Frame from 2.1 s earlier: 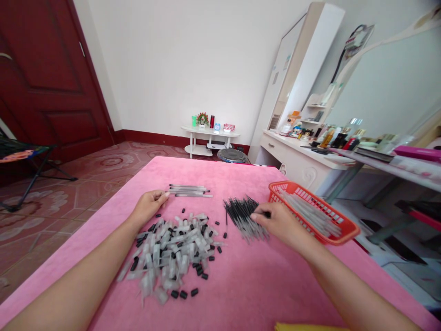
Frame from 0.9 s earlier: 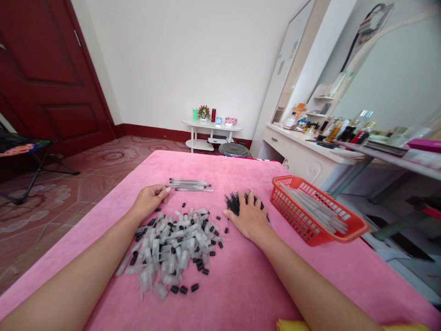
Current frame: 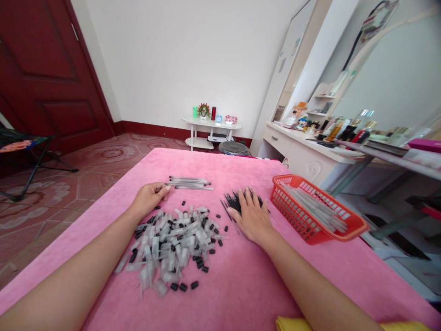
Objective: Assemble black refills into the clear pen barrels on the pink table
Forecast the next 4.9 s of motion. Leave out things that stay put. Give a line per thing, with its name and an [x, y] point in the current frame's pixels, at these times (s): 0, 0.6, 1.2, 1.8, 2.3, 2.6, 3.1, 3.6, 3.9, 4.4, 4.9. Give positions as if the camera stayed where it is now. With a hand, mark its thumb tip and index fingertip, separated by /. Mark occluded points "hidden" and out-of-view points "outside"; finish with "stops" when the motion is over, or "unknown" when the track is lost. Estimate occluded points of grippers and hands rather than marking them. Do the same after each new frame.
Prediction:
clear pen barrel: [192, 188] [192, 188] [193, 188] [198, 180] [192, 186] [174, 178] [195, 188] [199, 194] stops
pile of black pen refills: [242, 208] [242, 207] [253, 210] stops
left hand: [172, 188]/[167, 197] [172, 188]/[167, 197] [171, 187]/[167, 197] [180, 183]/[181, 188] [196, 186]/[196, 185] [180, 179]/[181, 179] [195, 191]/[201, 186] [191, 196]/[199, 192] stops
right hand: [230, 207]/[240, 191] [232, 208]/[244, 192] [219, 188]/[215, 185] [205, 191]/[203, 198] [199, 200]/[202, 215] [203, 208]/[205, 213] [215, 186]/[211, 192] [217, 191]/[220, 198] [219, 191]/[221, 201] [217, 195]/[217, 194] [217, 196]/[218, 201]

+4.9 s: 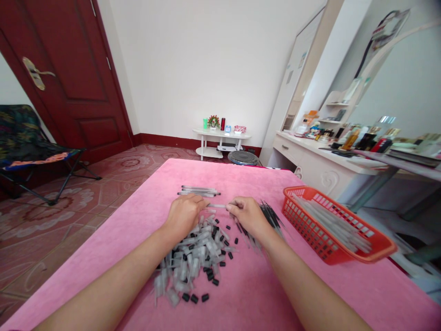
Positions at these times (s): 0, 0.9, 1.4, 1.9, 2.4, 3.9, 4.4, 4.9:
clear pen barrel: [210, 205] [210, 203] [210, 203] [204, 196] [172, 179] [288, 172] [317, 204] hidden
black pen refill: hidden hidden hidden [218, 217] [232, 209] hidden hidden hidden
left hand: [202, 209]/[208, 205] [197, 208]/[207, 203] [203, 206]/[211, 201] [207, 193]/[202, 190] [167, 169]/[166, 172] unknown
right hand: [227, 206]/[228, 212] [229, 207]/[230, 205] [225, 203]/[226, 202] [218, 217]/[214, 223] [244, 226]/[246, 228] [294, 183]/[293, 188] [308, 201]/[314, 201] [291, 195]/[289, 194]

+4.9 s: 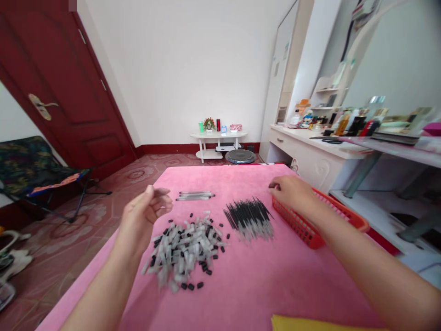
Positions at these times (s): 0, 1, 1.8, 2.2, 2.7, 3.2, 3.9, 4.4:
clear pen barrel: [193, 199] [193, 195] [197, 199] [192, 200] [194, 204] [192, 206] [191, 208] [188, 203]
left hand: [154, 193]/[166, 195] [160, 205]/[175, 202] [191, 187]/[197, 183] [198, 200]/[206, 194] [197, 205]/[205, 201] [196, 206]/[203, 202] [197, 207]/[204, 202] [198, 198]/[205, 199]
right hand: [270, 190]/[270, 190] [208, 200]/[205, 199] [199, 203]/[199, 210] [208, 191]/[211, 201] [208, 202]/[208, 201] [208, 198]/[210, 206] [205, 202]/[208, 208] [205, 196]/[203, 199]

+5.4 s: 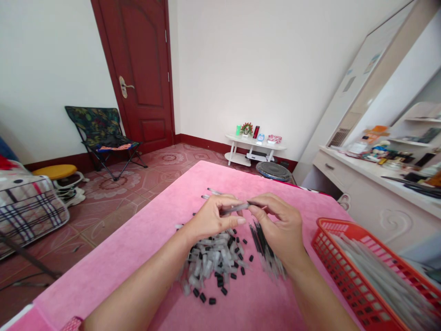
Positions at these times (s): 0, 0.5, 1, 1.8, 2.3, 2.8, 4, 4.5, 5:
clear pen barrel: [229, 210] [224, 209] [210, 218] [219, 217] [227, 205] [208, 186] [240, 218] [277, 205] [347, 229]
black pen refill: [256, 204] [252, 207] [247, 209] [243, 213] [245, 231] [278, 229] hidden hidden hidden
left hand: [247, 222]/[250, 209] [241, 211]/[246, 209] [225, 211]/[216, 226] [227, 226]/[232, 227] [219, 186]/[218, 188] [207, 180]/[206, 181] [181, 176]/[183, 178] [209, 201]/[205, 203] [201, 205]/[196, 210]
right hand: [253, 207]/[247, 205] [250, 208]/[243, 208] [246, 210]/[240, 209] [241, 217]/[237, 215] [246, 242]/[243, 238] [279, 233]/[277, 228] [242, 228]/[245, 235] [276, 209]/[275, 215] [340, 221]/[342, 217]

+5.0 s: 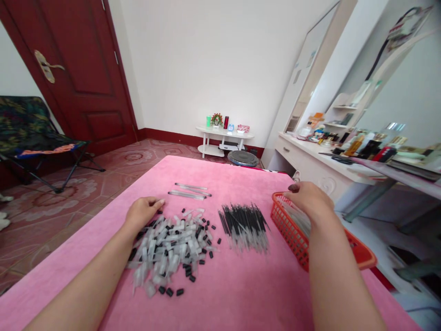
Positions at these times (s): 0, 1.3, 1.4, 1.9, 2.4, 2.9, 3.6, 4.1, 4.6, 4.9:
clear pen barrel: [187, 195] [195, 194] [195, 194] [197, 196] [199, 199] [200, 197] [212, 197] [182, 187] [179, 189] [176, 187]
left hand: [166, 201]/[162, 207] [172, 191]/[175, 186] [176, 190]/[178, 184] [177, 191]/[178, 194] [178, 192]/[176, 205] [181, 193]/[178, 208] [195, 208]/[196, 224] [195, 199]/[200, 197] [195, 198]/[199, 196] [193, 196]/[196, 198]
right hand: [287, 192]/[289, 189] [213, 203]/[211, 204] [213, 203]/[213, 203] [216, 203]/[215, 202] [219, 202]/[216, 200] [221, 201]/[218, 198] [226, 186]/[227, 185] [207, 194]/[202, 210] [198, 201]/[198, 211] [195, 207]/[201, 210]

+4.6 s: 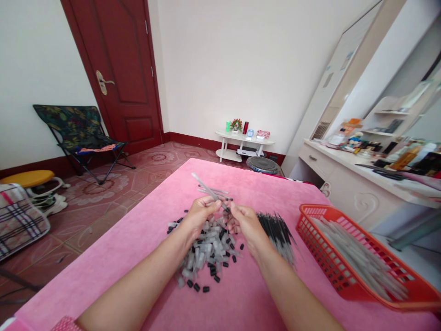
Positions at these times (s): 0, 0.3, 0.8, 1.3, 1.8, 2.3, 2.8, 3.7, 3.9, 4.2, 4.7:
clear pen barrel: [209, 191] [206, 190] [204, 187] [195, 179] [212, 187] [241, 205] [220, 213] [215, 213] [208, 209] [200, 194] [220, 201]
black pen refill: hidden [226, 209] [221, 215] [236, 214] [263, 219] hidden hidden hidden hidden hidden hidden
left hand: [223, 202]/[225, 200] [221, 199]/[223, 201] [213, 194]/[214, 196] [212, 191]/[212, 195] [223, 201]/[223, 205] [227, 215]/[228, 216] [224, 213]/[228, 210] [228, 211]/[221, 221] [217, 201]/[207, 215] [200, 185]/[201, 184] [225, 201]/[226, 200]
right hand: [227, 205]/[226, 214] [224, 210]/[228, 214] [215, 223]/[216, 220] [241, 220]/[252, 230] [263, 217]/[267, 222] [251, 196]/[253, 197] [232, 209]/[236, 212] [232, 212]/[234, 215] [247, 206]/[245, 209] [235, 213]/[231, 207] [226, 218]/[224, 218]

